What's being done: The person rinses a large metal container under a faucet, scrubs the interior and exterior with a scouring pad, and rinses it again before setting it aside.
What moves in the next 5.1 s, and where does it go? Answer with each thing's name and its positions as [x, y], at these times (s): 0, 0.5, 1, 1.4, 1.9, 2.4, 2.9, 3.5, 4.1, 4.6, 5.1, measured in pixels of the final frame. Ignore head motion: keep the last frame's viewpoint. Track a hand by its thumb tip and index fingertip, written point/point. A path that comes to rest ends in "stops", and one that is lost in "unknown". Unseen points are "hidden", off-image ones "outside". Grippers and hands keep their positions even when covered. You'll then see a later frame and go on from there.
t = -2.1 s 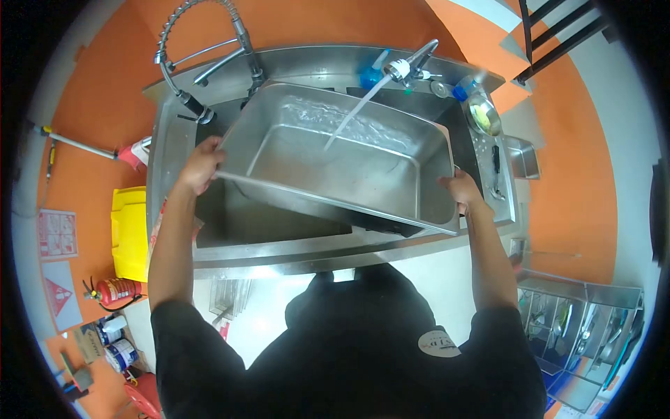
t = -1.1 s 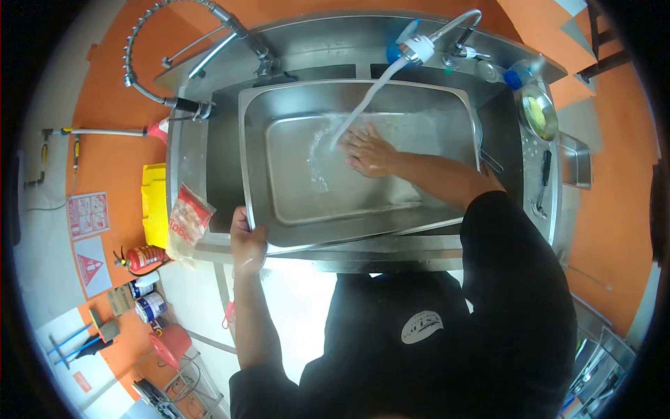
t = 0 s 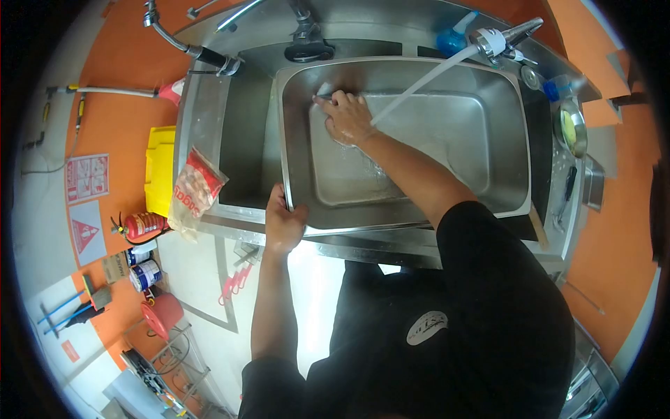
large stainless steel pan: [401, 147] [402, 146] [402, 148] [406, 151] [407, 151] [399, 152] [404, 107] [402, 84] [409, 87] [427, 141] [530, 210]
left hand: [302, 202]/[301, 188] [304, 203]/[303, 188] [304, 202]/[301, 190] [304, 208]/[300, 196] [303, 210]/[299, 198] [303, 215]/[296, 205] [296, 164]/[290, 156] [454, 149]/[447, 138] [360, 142]/[366, 131] [307, 126]/[302, 83] [416, 130]/[419, 108]
right hand: [329, 118]/[316, 99] [332, 117]/[321, 98] [424, 120]/[431, 100] [438, 156]/[433, 149] [445, 160]/[438, 153] [450, 147]/[448, 144] [521, 121]/[530, 129] [516, 105]/[522, 115] [521, 113]/[526, 120] [519, 155]/[525, 159] [624, 265]/[624, 252]

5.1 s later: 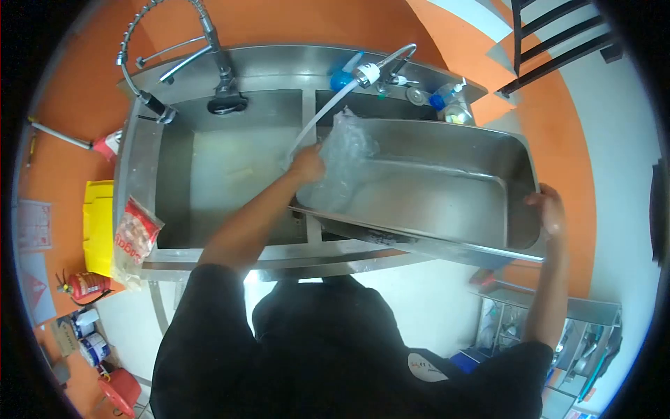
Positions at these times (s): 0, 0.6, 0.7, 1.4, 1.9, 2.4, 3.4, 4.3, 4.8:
large stainless steel pan: [424, 191] [479, 166] [485, 161] [419, 197] [333, 194] [286, 172] [220, 218] [233, 192] [277, 173]
left hand: [318, 158]/[319, 140] [407, 178]/[402, 160] [417, 177]/[411, 157] [329, 146]/[329, 133] [248, 125]/[250, 115] [181, 81]/[197, 74] [150, 155]/[145, 92] [224, 90]/[213, 53] [218, 77]/[216, 54]
right hand: [530, 197]/[527, 189] [524, 127]/[525, 125] [518, 129]/[522, 127] [558, 186]/[557, 181] [452, 205]/[451, 204] [399, 168]/[395, 162] [272, 169]/[264, 172] [281, 114]/[271, 116] [264, 185]/[262, 183]

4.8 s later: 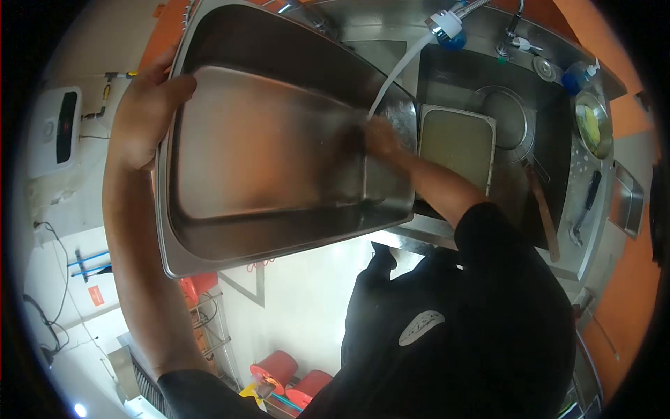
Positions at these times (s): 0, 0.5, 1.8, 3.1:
large stainless steel pan: [277, 141] [280, 142] [283, 156] [343, 139]
left hand: [189, 81]/[206, 49] [186, 78]/[195, 47] [169, 98]/[176, 62] [300, 99]/[290, 93]
right hand: [359, 135]/[358, 133] [319, 154]/[319, 151] [417, 166]/[424, 151] [392, 69]/[389, 63]

